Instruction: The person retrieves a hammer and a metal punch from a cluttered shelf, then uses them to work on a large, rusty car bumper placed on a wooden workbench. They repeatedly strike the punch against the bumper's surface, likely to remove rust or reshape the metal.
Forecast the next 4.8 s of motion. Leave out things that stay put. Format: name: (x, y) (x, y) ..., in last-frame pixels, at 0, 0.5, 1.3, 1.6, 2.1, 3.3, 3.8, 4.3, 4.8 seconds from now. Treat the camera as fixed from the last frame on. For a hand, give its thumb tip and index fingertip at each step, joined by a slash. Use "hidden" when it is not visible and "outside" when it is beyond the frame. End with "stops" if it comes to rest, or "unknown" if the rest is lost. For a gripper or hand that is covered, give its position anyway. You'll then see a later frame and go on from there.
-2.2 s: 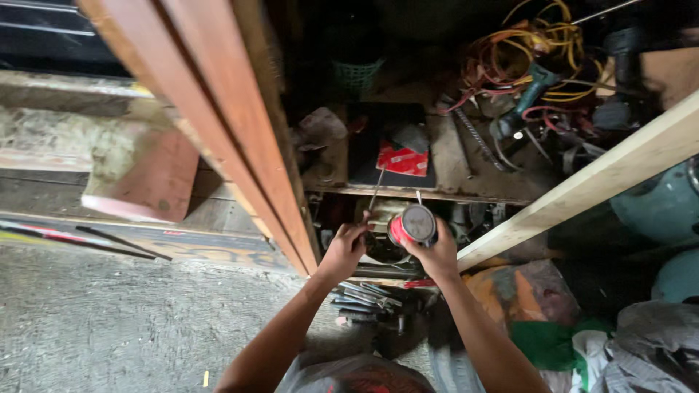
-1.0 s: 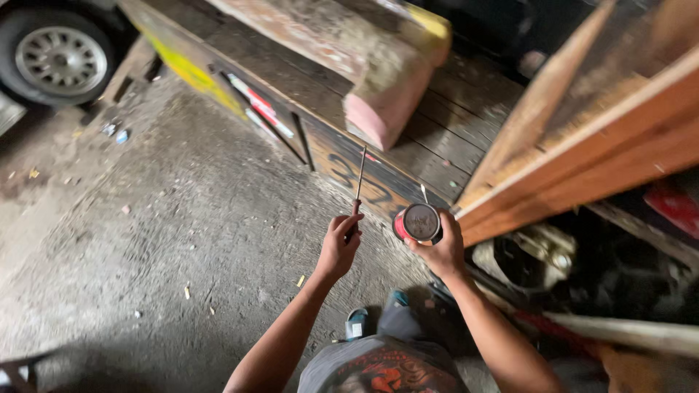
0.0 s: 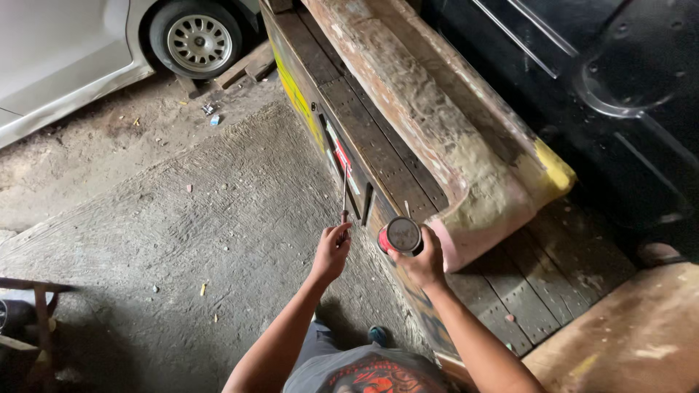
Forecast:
red-handled screwdriver: (344, 214) (332, 173) (355, 165) (364, 174) (379, 167) (383, 160) (378, 165) stops
small red can with silver lid: (400, 236) (377, 188) (391, 177) (393, 186) (397, 175) stops
small dark bottle with thin nozzle: (416, 235) (392, 195) (404, 183) (404, 195) hidden (397, 195) stops
left hand: (350, 238)/(350, 222) (337, 193)/(341, 180) (358, 184)/(363, 172) (360, 193)/(370, 183) (370, 182)/(382, 175) (371, 180)/(387, 165) (371, 193)/(387, 183) (387, 263)/(416, 258) (387, 376)/(426, 381)
right hand: (391, 251)/(406, 233) (367, 200)/(388, 192) (376, 186)/(403, 180) (379, 188)/(402, 192) (384, 181)/(412, 183) (384, 195)/(415, 191) (384, 233)/(417, 239) (391, 317)/(423, 342) outside

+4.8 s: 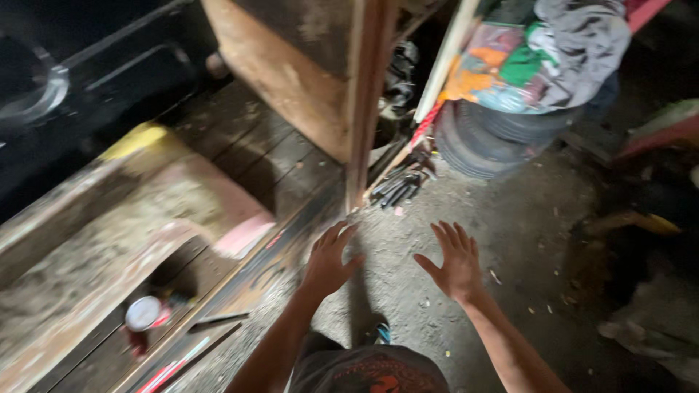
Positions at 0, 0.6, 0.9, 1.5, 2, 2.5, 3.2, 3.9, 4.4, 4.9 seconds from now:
red printed card with grey sheets on top: hidden (373, 13) (373, 13) (373, 13) (373, 13) (360, 15) (380, 28) (382, 35) stops
black rectangular sheet: hidden hidden (363, 2) (363, 2) (363, 2) (363, 2) (368, 17) (379, 8) stops
left hand: (361, 258)/(354, 225) (409, 187)/(400, 161) (422, 143)/(414, 121) (415, 85)/(399, 71) (377, 68)/(358, 60) (356, 40)/(327, 35) (383, 59)/(363, 47) (346, 43)/(325, 34) (344, 42)/(337, 51) (336, 35)/(331, 53)
right hand: (415, 257)/(434, 224) (440, 189)/(457, 160) (435, 143)/(451, 114) (420, 86)/(424, 57) (394, 41)/(390, 16) (360, 26)/(354, 6) (376, 30)/(375, 21) (369, 29)/(375, 14) (367, 35)/(371, 20) (368, 36)/(360, 19)

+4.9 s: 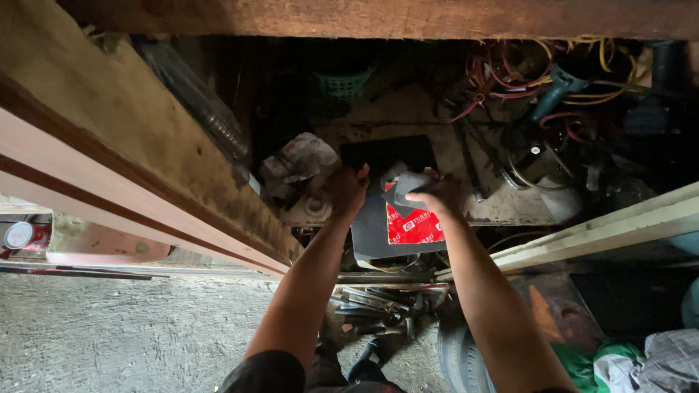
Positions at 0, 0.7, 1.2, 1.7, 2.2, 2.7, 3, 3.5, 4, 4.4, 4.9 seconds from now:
red printed card with grey sheets on top: (412, 211) (410, 205) (398, 201) (397, 201) (407, 203) (412, 210) (423, 214) (412, 244) (355, 294) (256, 337) (146, 343)
small red scraper with pale handle: (362, 175) (368, 177) (358, 178) (358, 180) (359, 179) (361, 184) (357, 200) (342, 244) (261, 308) (151, 370) outside
left hand: (371, 166)/(355, 176) (382, 173)/(377, 173) (377, 170)/(374, 179) (381, 170)/(377, 180) (377, 169)/(374, 179) (376, 170)/(366, 168) (373, 184)/(363, 207) (355, 230)/(351, 226) (290, 281)/(287, 278) (192, 330)/(194, 328) (70, 375)/(79, 373)
right hand: (402, 193)/(420, 168) (412, 184)/(429, 167) (394, 176)/(412, 149) (393, 176)/(411, 151) (413, 185)/(420, 163) (423, 193)/(424, 175) (446, 202)/(444, 188) (434, 238)/(438, 217) (384, 284)/(384, 263) (287, 313)/(284, 294) (173, 308)/(171, 297)

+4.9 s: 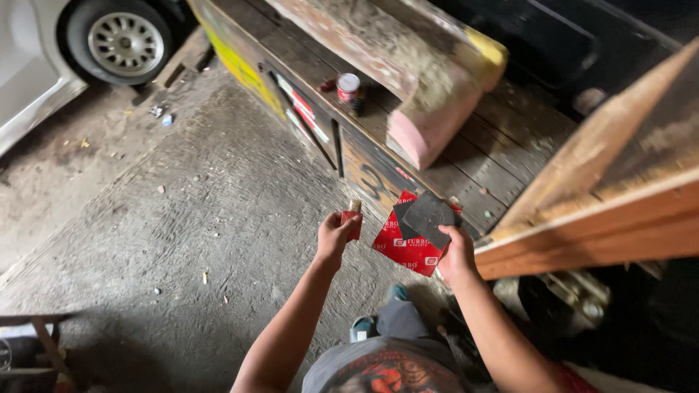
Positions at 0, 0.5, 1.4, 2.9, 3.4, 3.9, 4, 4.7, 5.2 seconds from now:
red printed card with grey sheets on top: (416, 233) (385, 166) (306, 100) (312, 74) stops
small red scraper with pale handle: (351, 223) (320, 165) (255, 93) (281, 47) stops
large worn car bumper: (371, 44) (371, 44) (371, 44) (371, 44) (371, 44) (348, 37) (346, 40) (353, 31) (347, 16)
left hand: (358, 212)/(354, 213) (325, 155)/(320, 159) (264, 86)/(261, 93) (288, 45)/(285, 44) outside outside outside outside outside
right hand: (444, 224)/(441, 214) (406, 154)/(403, 145) (323, 91)/(327, 88) (323, 67)/(338, 80) (342, 43)/(373, 59) (380, 45)/(401, 85) (383, 49)/(401, 90) (393, 58)/(406, 97) (390, 43)/(413, 79)

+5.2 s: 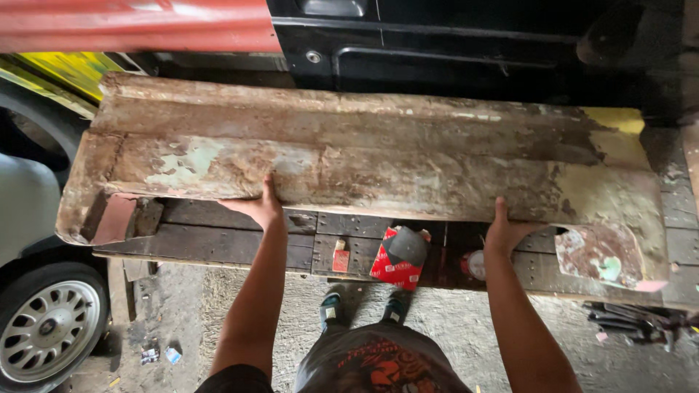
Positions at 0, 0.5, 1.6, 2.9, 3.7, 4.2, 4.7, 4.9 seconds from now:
left hand: (267, 162)/(200, 187) (338, 211)/(324, 171) (337, 205)/(327, 170) (364, 234)/(366, 201) (415, 265)/(416, 254) (438, 276)/(431, 256) (398, 240)/(390, 224) (378, 225)/(359, 194)
right hand: (501, 188)/(562, 215) (431, 216)/(453, 181) (457, 247)/(469, 212) (481, 246)/(477, 220) (508, 272)/(508, 262) (487, 273)/(494, 254) (511, 241)/(520, 226) (496, 230)/(506, 212)

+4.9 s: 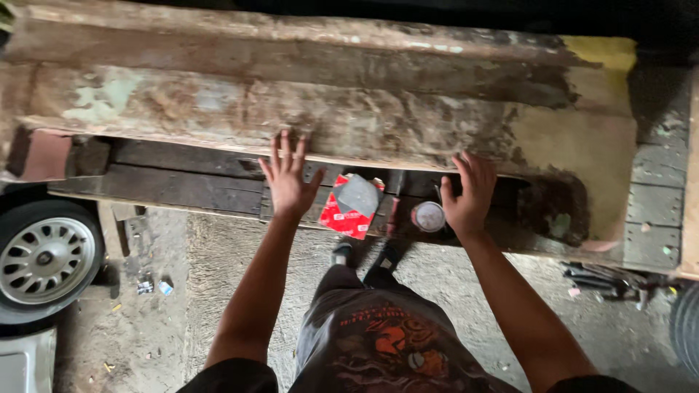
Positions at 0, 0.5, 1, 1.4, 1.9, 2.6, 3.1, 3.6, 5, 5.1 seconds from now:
left hand: (325, 169)/(302, 135) (335, 178)/(313, 133) (392, 190)/(396, 178) (526, 273)/(542, 252) (616, 352)/(636, 326) outside outside outside outside outside
right hand: (445, 178)/(454, 158) (442, 183)/(453, 154) (477, 229)/(486, 229) (571, 330)/(614, 322) outside outside outside outside outside outside

